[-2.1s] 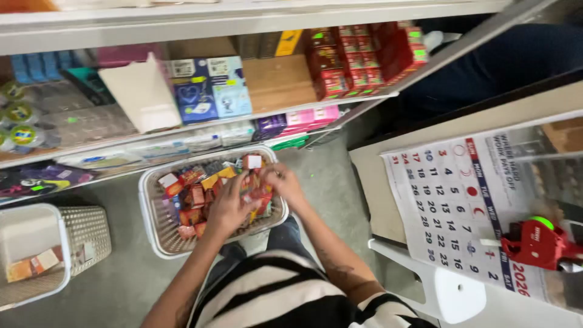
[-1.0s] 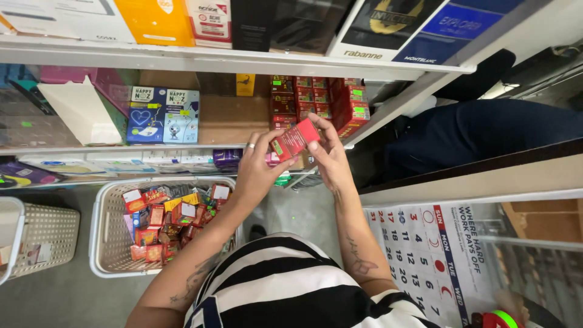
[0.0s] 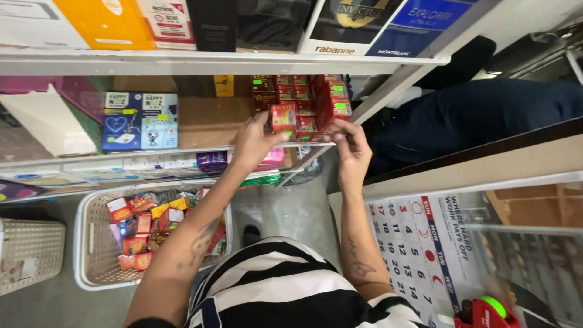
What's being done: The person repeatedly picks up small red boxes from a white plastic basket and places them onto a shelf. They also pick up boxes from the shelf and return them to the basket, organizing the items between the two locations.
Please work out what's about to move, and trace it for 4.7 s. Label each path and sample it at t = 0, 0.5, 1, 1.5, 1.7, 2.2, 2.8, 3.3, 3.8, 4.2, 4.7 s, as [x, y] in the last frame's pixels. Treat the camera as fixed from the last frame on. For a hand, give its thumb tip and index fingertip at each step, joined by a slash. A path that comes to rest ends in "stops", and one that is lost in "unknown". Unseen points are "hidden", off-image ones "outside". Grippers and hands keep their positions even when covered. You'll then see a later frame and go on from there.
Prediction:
small red box: [283, 118] [323, 111] [323, 115] [320, 116] [334, 108] stops
small red box: hidden hidden hidden hidden hidden hidden hidden hidden [211, 226] [207, 193] [294, 110]
left hand: [287, 138]/[272, 117] [321, 128]/[308, 104] [318, 132]/[308, 109] [316, 134]/[306, 107] [306, 140]/[303, 109] [299, 141]/[301, 116] [244, 205]/[245, 203] [181, 274]/[181, 278] [175, 263]/[174, 267] [212, 210]/[200, 199] [289, 126]/[281, 104]
right hand: [334, 136]/[333, 124] [352, 144]/[356, 135] [327, 149]/[332, 138] [323, 150]/[328, 137] [320, 151]/[323, 139] [310, 156]/[310, 141] [253, 199]/[247, 192] [214, 220]/[210, 212] [211, 228]/[208, 213] [201, 200]/[203, 184] [327, 117]/[324, 98]

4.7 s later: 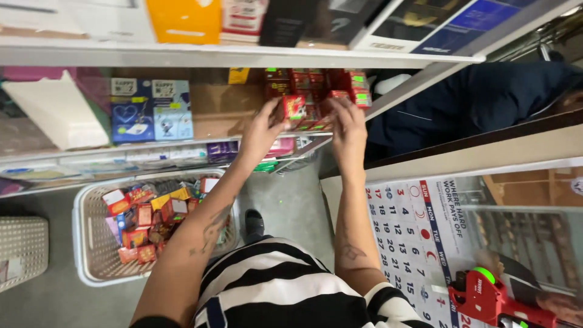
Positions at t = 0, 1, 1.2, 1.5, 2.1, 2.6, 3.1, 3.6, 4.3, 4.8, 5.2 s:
small red box: [293, 108] [320, 99] [322, 100] [314, 109] stops
small red box: hidden hidden hidden hidden hidden [199, 227] [197, 180] [227, 146] [256, 145] [262, 157] [269, 149]
left hand: [288, 125]/[280, 100] [313, 117]/[306, 89] [315, 118]/[307, 90] [310, 124]/[294, 88] [151, 237]/[151, 247] [143, 267]/[143, 270] [192, 192]/[182, 163] [215, 153]/[213, 130] [244, 136]/[240, 124] [240, 135]/[253, 150] [244, 146]/[248, 166]
right hand: [330, 118]/[329, 100] [342, 120]/[337, 96] [344, 120]/[340, 98] [346, 118]/[343, 98] [205, 209]/[204, 206] [196, 220]/[202, 221] [216, 174]/[197, 189] [270, 150]/[250, 151] [288, 152]/[272, 139] [260, 174]/[267, 141] [289, 151]/[282, 128]

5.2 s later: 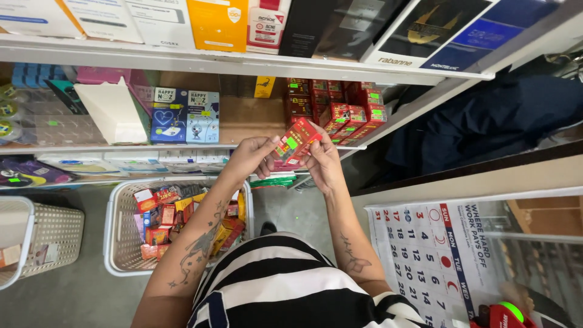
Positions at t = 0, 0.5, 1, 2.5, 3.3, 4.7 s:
small red box: [296, 140] [296, 147] [313, 102] hidden hidden hidden
left hand: [274, 137]/[276, 156] [285, 152]/[282, 139] [315, 110]/[306, 91] [334, 89]/[331, 93] [187, 228]/[192, 239] [256, 169]/[248, 149]
right hand: [314, 141]/[308, 123] [313, 144]/[304, 132] [356, 134]/[353, 124] [363, 143]/[366, 130] [243, 210]/[239, 205] [264, 156]/[263, 138]

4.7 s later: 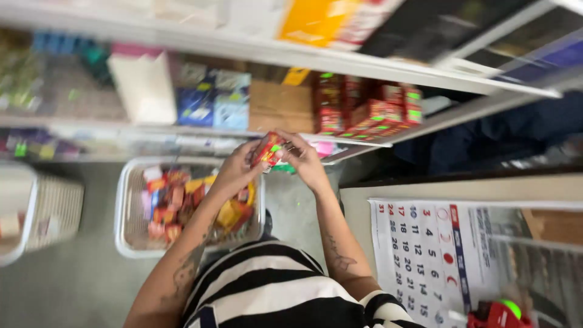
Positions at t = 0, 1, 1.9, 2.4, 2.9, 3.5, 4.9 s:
left hand: [266, 165]/[259, 143] [356, 108]/[352, 88] [360, 94]/[352, 87] [350, 114]/[352, 97] [352, 129]/[356, 103] [271, 176]/[267, 176] [184, 226]/[179, 219]
right hand: [277, 153]/[277, 134] [379, 132]/[386, 114] [381, 136]/[387, 113] [387, 135]/[392, 121] [385, 139]/[392, 126] [299, 165]/[293, 157] [206, 212]/[199, 208]

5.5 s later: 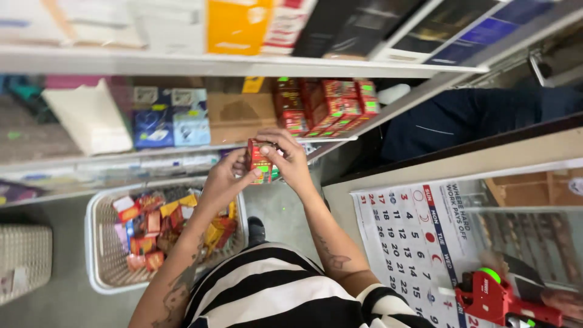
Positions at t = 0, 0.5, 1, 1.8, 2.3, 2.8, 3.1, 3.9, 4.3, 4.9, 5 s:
small red box: [261, 161] [298, 132] [316, 99] hidden hidden hidden hidden hidden hidden hidden hidden
left hand: [258, 171]/[252, 151] [285, 133]/[288, 125] [307, 115]/[300, 85] [324, 64]/[317, 56] [327, 64]/[322, 62] [333, 62]/[325, 51] [326, 74]/[320, 62] [237, 149]/[241, 153] [166, 232]/[163, 239] [164, 275]/[166, 279] [162, 278]/[166, 280]
right hand: [260, 150]/[258, 139] [310, 136]/[310, 119] [320, 114]/[329, 88] [345, 65]/[349, 61] [340, 65]/[347, 61] [355, 71]/[357, 68] [355, 76]/[359, 66] [341, 75]/[344, 72] [225, 202]/[218, 201] [191, 228]/[182, 205] [205, 221]/[197, 203]

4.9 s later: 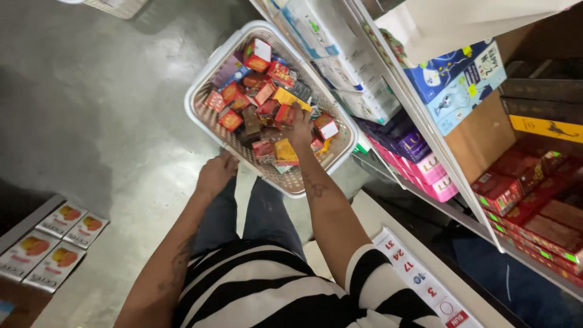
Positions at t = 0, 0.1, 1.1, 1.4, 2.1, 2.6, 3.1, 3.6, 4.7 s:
small red box: hidden hidden [360, 173] [450, 224] [558, 293] outside hidden hidden hidden
left hand: [236, 159]/[232, 160] [232, 159]/[231, 160] [354, 176]/[358, 154] [424, 224]/[439, 197] [512, 283]/[541, 253] [570, 241]/outside outside outside [368, 123]/[356, 126]
right hand: [281, 129]/[296, 102] [292, 131]/[303, 111] [394, 175]/[382, 169] [453, 250]/[482, 223] [559, 320]/[581, 315] outside outside outside [407, 221]/[411, 213]

